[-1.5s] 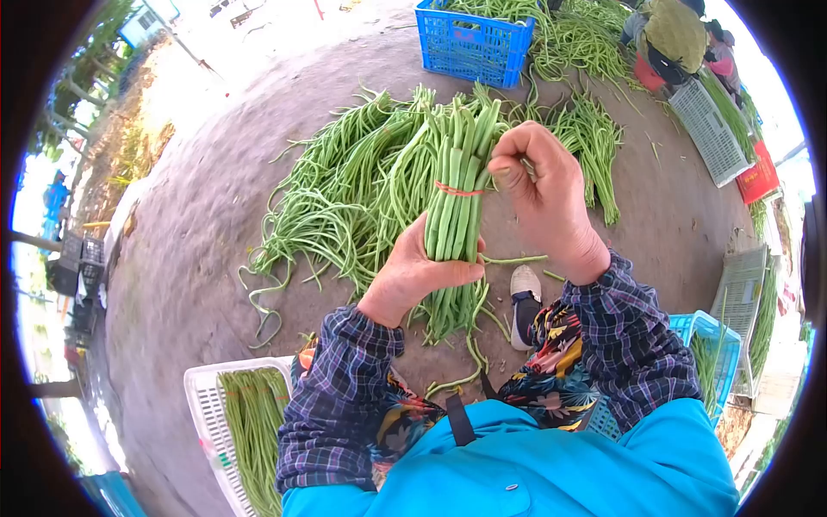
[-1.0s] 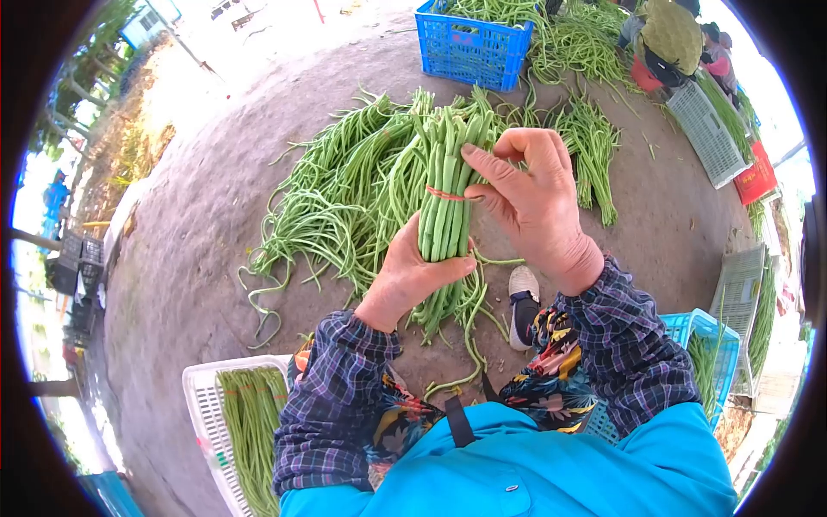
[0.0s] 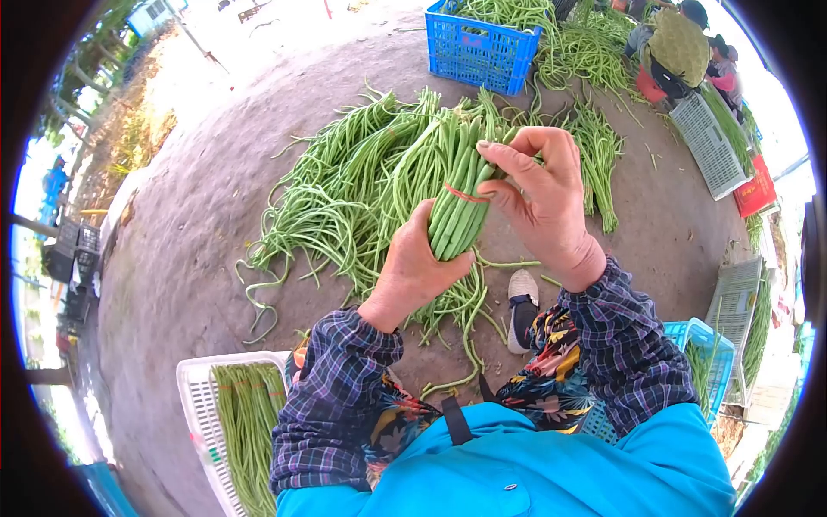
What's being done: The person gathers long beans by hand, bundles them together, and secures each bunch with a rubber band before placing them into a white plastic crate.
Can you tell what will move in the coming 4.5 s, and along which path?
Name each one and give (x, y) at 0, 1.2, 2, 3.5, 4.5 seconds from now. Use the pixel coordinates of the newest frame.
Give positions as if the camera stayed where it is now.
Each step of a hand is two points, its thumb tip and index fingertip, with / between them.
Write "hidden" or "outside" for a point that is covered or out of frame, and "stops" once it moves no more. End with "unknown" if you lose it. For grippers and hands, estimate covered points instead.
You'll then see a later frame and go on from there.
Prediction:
banded bundle of green long beans: (457, 217) (437, 202) (412, 197) (446, 222) (445, 222)
left hand: (469, 254)/(447, 206) (431, 231)/(407, 186) (438, 233)/(420, 194) (471, 230)/(462, 209) (471, 232)/(458, 200)
right hand: (489, 191)/(496, 159) (458, 168)/(475, 154) (496, 156)/(508, 121) (492, 150)/(505, 117) (470, 170)/(479, 156)

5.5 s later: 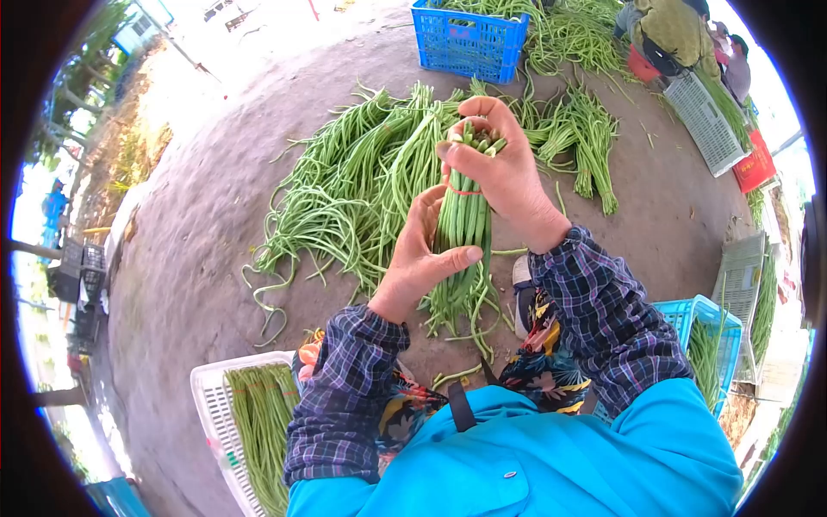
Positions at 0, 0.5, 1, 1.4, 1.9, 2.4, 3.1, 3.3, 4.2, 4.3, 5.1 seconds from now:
banded bundle of green long beans: (464, 222) (443, 214) (472, 234) (429, 213) (433, 219) (437, 222) (443, 234) (445, 233) (448, 248) (445, 244) (430, 224)
left hand: (484, 251)/(449, 185) (470, 237)/(463, 207) (491, 260)/(497, 225) (441, 224)/(454, 200) (458, 247)/(449, 205) (456, 245)/(440, 205) (442, 245)/(425, 215) (443, 247)/(427, 214) (442, 256)/(430, 222) (436, 256)/(426, 224) (423, 243)/(407, 208)
right hand: (440, 152)/(455, 117) (485, 108)/(444, 107) (439, 151)/(423, 156) (460, 157)/(445, 129) (477, 173)/(468, 146) (482, 188)/(488, 179) (514, 188)/(520, 195) (505, 187)/(506, 191) (506, 195)/(498, 209) (545, 164)/(540, 188) (471, 215)/(486, 206)

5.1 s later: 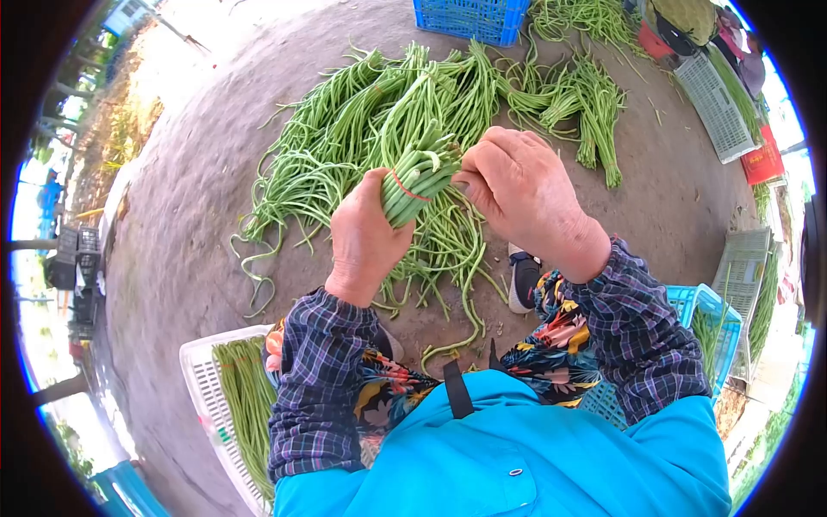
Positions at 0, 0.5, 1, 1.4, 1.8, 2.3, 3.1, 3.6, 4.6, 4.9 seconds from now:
banded bundle of green long beans: (413, 190) (405, 205) (422, 211) (421, 216) (413, 217) (405, 207) (380, 175) (446, 121) (237, 68) (50, 219)
left hand: (406, 212)/(387, 172) (400, 219)/(376, 184) (415, 219)/(398, 182) (412, 225)/(397, 185) (401, 222)/(389, 190) (416, 222)/(391, 185) (283, 168)/(314, 121) (424, 242)/(378, 144) (255, 241)/(185, 226) (88, 385)/(77, 388)
right hand: (460, 180)/(478, 170) (527, 136)/(531, 148) (477, 189)/(476, 185) (481, 197)/(484, 199) (461, 190)/(478, 195) (503, 114)/(515, 122) (373, 269)/(351, 208) (412, 146)/(391, 111) (195, 196)/(232, 33) (402, 166)/(394, 144)

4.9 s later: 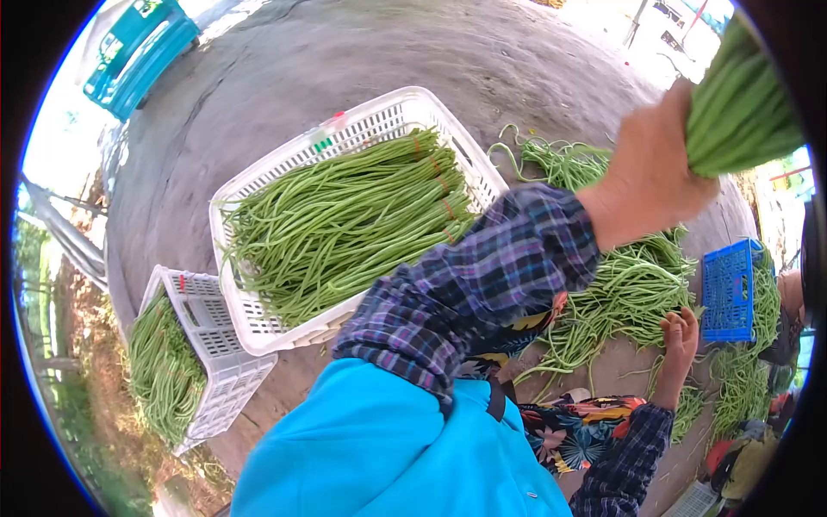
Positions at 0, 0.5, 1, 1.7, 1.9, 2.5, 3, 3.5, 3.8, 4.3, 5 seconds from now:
banded bundle of green long beans: (737, 116) (257, 26) (340, 163) (351, 159) stops
banded bundle of pale green long beans: (631, 285) (631, 285) (631, 285) (631, 285) (631, 285) (631, 285) (631, 285) (631, 285) (631, 285) (631, 279) (650, 300)
left hand: (708, 161)/(691, 115) (229, 60)/(204, 21) (335, 190)/(320, 161) (289, 189)/(276, 180) (290, 196)/(277, 187) (292, 183)/(271, 172) (320, 221)/(300, 199) (619, 344)/(635, 316) (609, 285)/(628, 267) (606, 248)/(614, 233) (600, 284)/(619, 264)
right hand: (678, 320)/(682, 308) (669, 313)/(670, 305) (669, 338)/(670, 333) (641, 339)/(642, 336) (644, 356)/(644, 354) (663, 352)/(662, 348) (630, 373)/(627, 372) (623, 347)/(621, 346) (669, 309)/(666, 311) (663, 268)/(669, 287) (668, 303)/(674, 290)

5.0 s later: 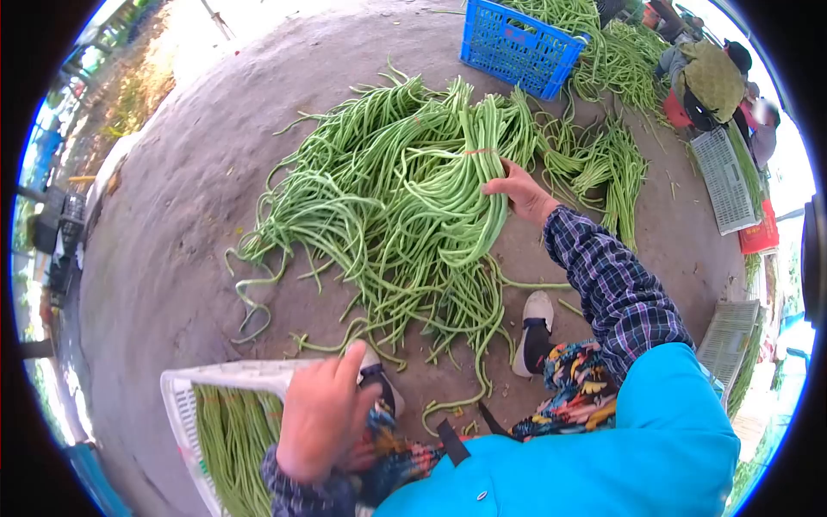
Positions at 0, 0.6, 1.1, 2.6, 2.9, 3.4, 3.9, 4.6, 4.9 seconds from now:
banded bundle of pale green long beans: (473, 194) (697, 287) (574, 337) (378, 215) (356, 217) (379, 218) (383, 225) (382, 223) (395, 223)
left hand: (373, 396)/(359, 350) (337, 359)/(302, 323) outside/(497, 386) (318, 210)/(381, 177) (270, 216)/(315, 165) (312, 204)/(386, 173) (349, 221)/(400, 204) (318, 208)/(380, 178) (342, 201)/(396, 174)
right hand: (486, 189)/(475, 162) (766, 378)/(777, 271) outside/(707, 387) (432, 248)/(429, 172) (440, 250)/(425, 187) (441, 262)/(451, 231) (454, 272)/(445, 273) (448, 258)/(452, 258) (481, 283)/(477, 287)

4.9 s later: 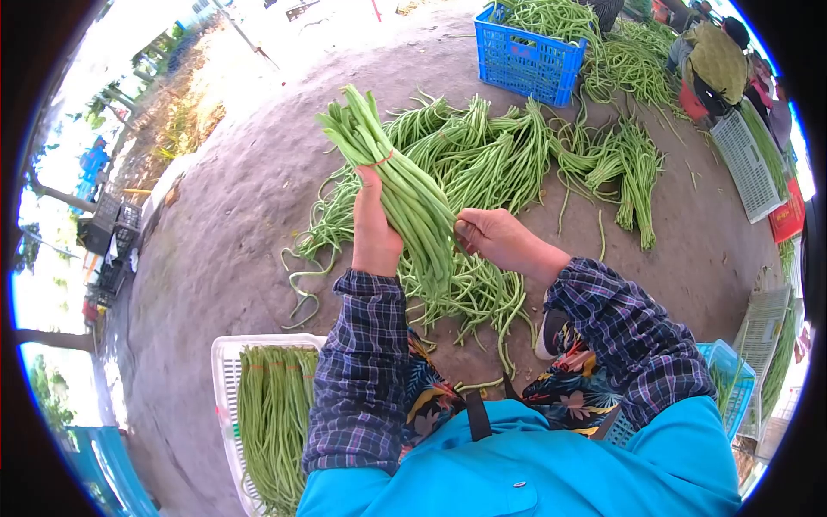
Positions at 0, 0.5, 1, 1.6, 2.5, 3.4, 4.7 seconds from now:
banded bundle of pale green long beans: (407, 200) (399, 199) (428, 212) (375, 217) (428, 200) (386, 213) (433, 203)
loose long bean: (456, 233) (568, 185) (454, 213) (479, 260) (482, 197) (468, 284) (453, 192)
left hand: (357, 168)/(394, 157) (337, 173)/(374, 151) (395, 180)/(423, 168) (290, 197)/(322, 160) (367, 163)/(420, 147) (319, 181)/(349, 156) (426, 172)/(407, 152)
right hand: (456, 226)/(458, 234) (553, 184)/(536, 197) (450, 226)/(456, 215) (491, 269)/(496, 279) (458, 231)/(459, 218) (479, 292)/(490, 314) (446, 203)/(451, 195)

